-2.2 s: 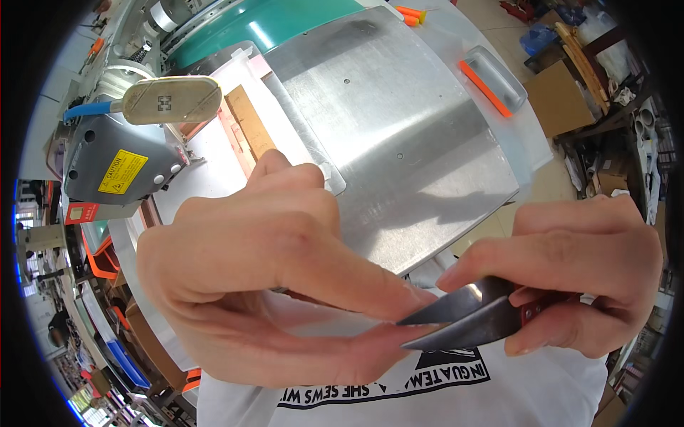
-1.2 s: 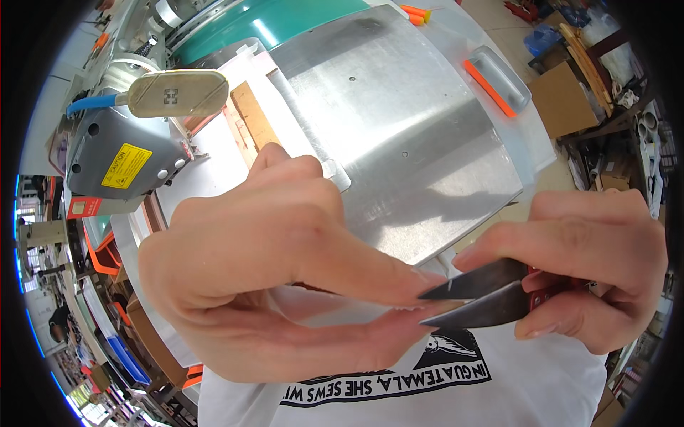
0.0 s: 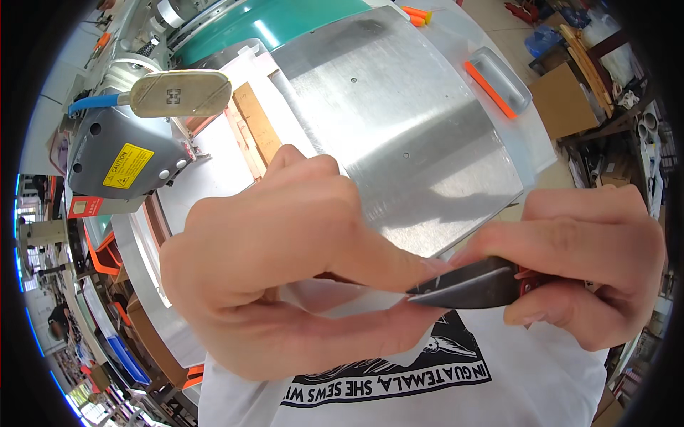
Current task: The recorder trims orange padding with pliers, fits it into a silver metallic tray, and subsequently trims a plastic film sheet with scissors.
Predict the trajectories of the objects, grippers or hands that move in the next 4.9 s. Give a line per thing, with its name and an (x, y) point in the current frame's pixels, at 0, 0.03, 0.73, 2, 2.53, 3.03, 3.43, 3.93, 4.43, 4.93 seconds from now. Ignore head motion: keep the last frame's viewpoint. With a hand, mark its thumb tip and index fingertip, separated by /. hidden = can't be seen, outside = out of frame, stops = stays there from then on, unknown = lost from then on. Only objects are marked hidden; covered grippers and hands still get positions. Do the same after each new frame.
red-handled thread snip scissors: (497, 285) (497, 284) (606, 246) (531, 304) (528, 301) (519, 302) (512, 305) (512, 305) (503, 303) (540, 302)
translucent plastic film sheet: (337, 299) (337, 298) (345, 309) (367, 344) (368, 344) (371, 339) (372, 333) (368, 331) (370, 331) (372, 325)
left hand: (401, 309)/(384, 289) (402, 308)/(385, 288) (432, 356)/(384, 272) (389, 334)/(396, 312) (383, 336)/(390, 310) (384, 335)/(389, 305) (395, 356)/(394, 297) (400, 356)/(391, 293) (399, 342)/(392, 299) (413, 330)/(399, 288)
right hand: (502, 329)/(484, 248) (502, 328)/(484, 248) (509, 317)/(518, 241) (514, 348)/(497, 273) (515, 342)/(497, 277) (508, 345)/(488, 276) (490, 348)/(479, 272) (476, 358)/(471, 275) (484, 346)/(485, 279) (489, 323)/(503, 290)

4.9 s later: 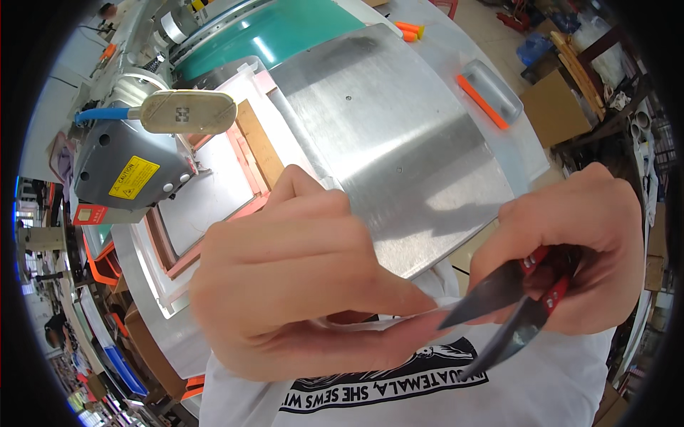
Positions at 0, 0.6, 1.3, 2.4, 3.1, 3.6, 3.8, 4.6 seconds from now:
red-handled thread snip scissors: (526, 299) (512, 288) (520, 267) (523, 291) (522, 286) (521, 291) (517, 282) (590, 188)
translucent plastic film sheet: (369, 323) (359, 318) (358, 320) (344, 306) (350, 313) (347, 294) (351, 293) (440, 273)
left hand: (407, 329)/(392, 288) (405, 317)/(411, 282) (426, 328)/(405, 288) (438, 304)/(411, 279) (445, 324)/(420, 281) (445, 378)/(413, 283) (444, 378)/(410, 286) (456, 361)/(410, 259)
right hand: (479, 321)/(489, 288) (486, 346)/(495, 233) (483, 336)/(495, 244) (510, 341)/(500, 262) (511, 338)/(509, 269) (507, 331)/(506, 265) (487, 337)/(492, 260) (556, 242)/(541, 184)

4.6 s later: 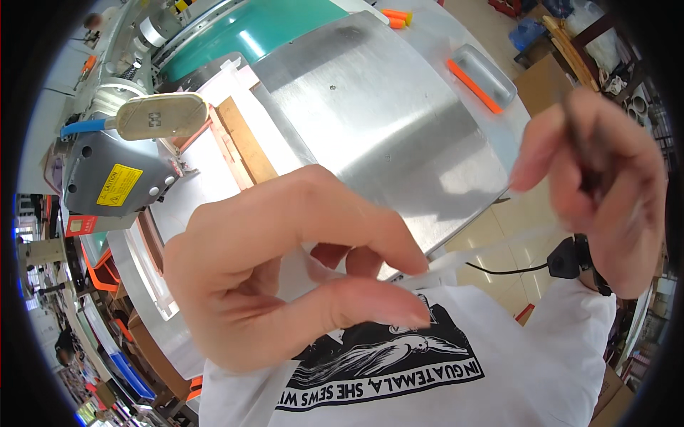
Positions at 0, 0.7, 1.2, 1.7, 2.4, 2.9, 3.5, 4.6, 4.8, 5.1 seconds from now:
red-handled thread snip scissors: (590, 171) (638, 186) (575, 225) (468, 320) (472, 229) (431, 210) (432, 220) (440, 242) (439, 196) (431, 216)
translucent plastic film sheet: (411, 275) (385, 275) (290, 330) (277, 339) (253, 386) (280, 353) (296, 364) (301, 359) (300, 361) (307, 358)
left hand: (428, 377)/(379, 259) (248, 321)/(269, 246) (339, 344)/(361, 304) (366, 397)/(359, 343) (324, 185)/(327, 253) (399, 210)/(447, 240) (422, 241)/(448, 258) (416, 224)/(436, 246) (411, 231)/(433, 247) (423, 221)/(462, 188)
right hand: (552, 235)/(534, 168) (580, 218)/(576, 199) (559, 371)/(512, 177) (440, 389)/(415, 285) (456, 320)/(412, 161) (426, 307)/(383, 149) (453, 307)/(429, 200) (434, 312)/(430, 229) (430, 294)/(406, 201) (372, 340)/(313, 260)

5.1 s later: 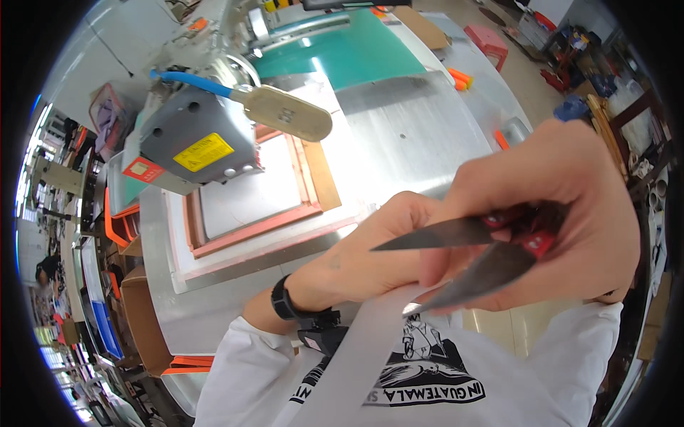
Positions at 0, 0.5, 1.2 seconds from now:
red-handled thread snip scissors: (500, 246) (495, 248) (505, 134)
translucent plastic film sheet: (366, 347) (421, 316) (346, 334)
left hand: (477, 257)/(501, 242) (467, 253)/(455, 236) (370, 242)/(366, 255)
right hand: (454, 313)/(438, 259) (478, 296)/(456, 258) (480, 150)/(468, 134)

